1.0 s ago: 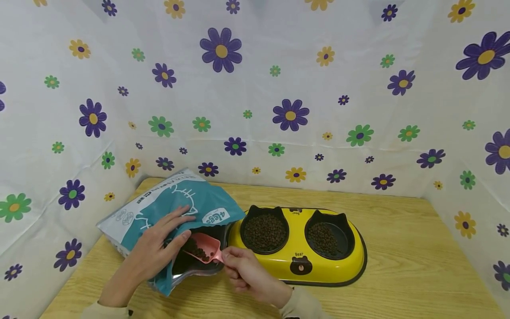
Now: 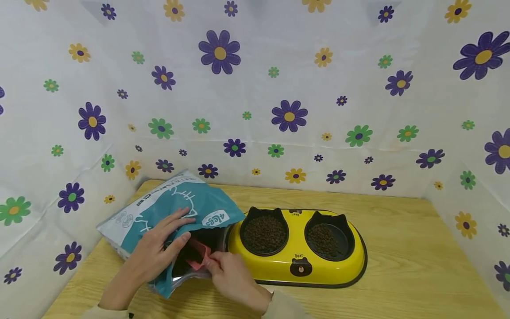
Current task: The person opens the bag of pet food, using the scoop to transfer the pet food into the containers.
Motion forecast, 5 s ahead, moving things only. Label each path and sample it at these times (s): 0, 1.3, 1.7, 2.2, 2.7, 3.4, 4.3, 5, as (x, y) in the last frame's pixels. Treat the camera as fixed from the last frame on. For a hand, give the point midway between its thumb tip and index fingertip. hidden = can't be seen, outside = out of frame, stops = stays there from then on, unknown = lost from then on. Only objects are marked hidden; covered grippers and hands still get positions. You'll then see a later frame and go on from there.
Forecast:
pink plastic scoop: (201, 255) (230, 247) (272, 239) (325, 232) (341, 238) (341, 236) (343, 233) (271, 245)
right hand: (201, 258) (241, 252) (277, 248) (327, 241) (338, 244) (338, 246) (338, 240) (277, 254)

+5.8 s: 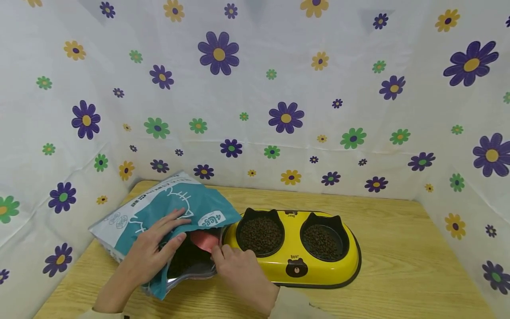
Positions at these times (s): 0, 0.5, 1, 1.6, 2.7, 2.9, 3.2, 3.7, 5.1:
pink plastic scoop: (206, 241) (203, 244) (207, 250) (205, 247) (244, 246) (256, 243) (279, 240) (333, 235) (342, 230)
right hand: (212, 249) (206, 250) (206, 250) (215, 249) (255, 250) (265, 249) (287, 247) (332, 241) (335, 242)

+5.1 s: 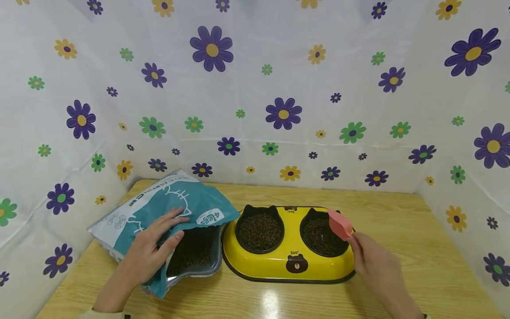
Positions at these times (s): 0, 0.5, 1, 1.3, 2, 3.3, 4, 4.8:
pink plastic scoop: (342, 226) (290, 245) (227, 257) (210, 253) (203, 246) (211, 249) (242, 245) (306, 226)
right hand: (335, 237) (294, 253) (236, 261) (216, 259) (204, 255) (223, 257) (252, 253) (308, 237)

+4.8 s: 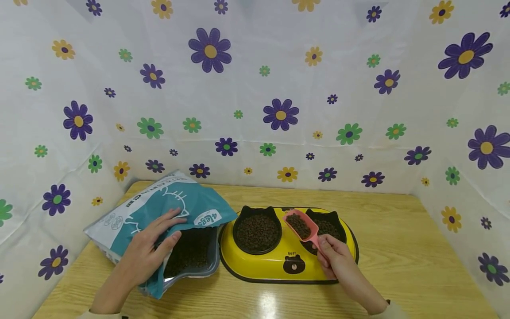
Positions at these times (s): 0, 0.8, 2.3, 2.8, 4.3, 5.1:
pink plastic scoop: (304, 227) (334, 231) (287, 245) (228, 256) (198, 257) (192, 255)
right hand: (305, 237) (331, 237) (294, 251) (237, 257) (201, 256) (197, 259)

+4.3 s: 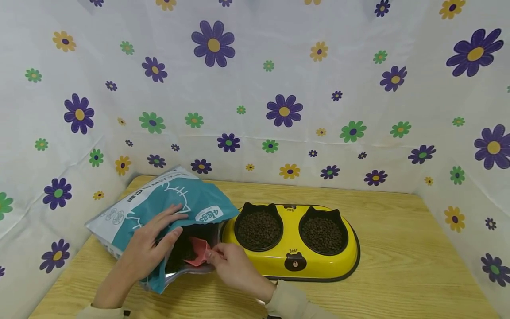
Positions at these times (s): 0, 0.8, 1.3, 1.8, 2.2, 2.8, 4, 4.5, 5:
pink plastic scoop: (199, 253) (193, 251) (207, 246) (219, 250) (233, 247) (252, 246) (319, 237) (336, 234) (340, 227)
right hand: (203, 252) (198, 254) (215, 255) (228, 257) (241, 254) (259, 253) (319, 245) (332, 240) (333, 243)

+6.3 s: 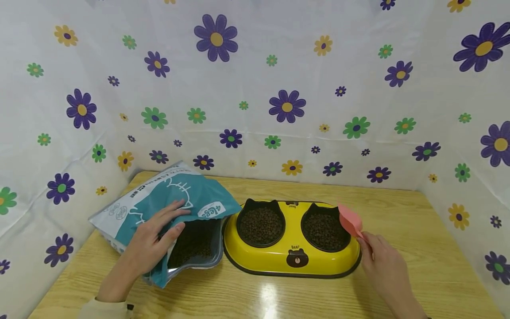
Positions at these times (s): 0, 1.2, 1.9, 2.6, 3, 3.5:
pink plastic scoop: (351, 222) (381, 245) stops
teal and white pet food bag: (163, 219) (164, 220) (165, 219) (164, 219) (162, 219) (159, 209)
left hand: (184, 214) (176, 253) (170, 260) (168, 268) (160, 269) (145, 246)
right hand: (345, 234) (371, 262) (346, 242) (227, 213) (225, 207) (219, 183)

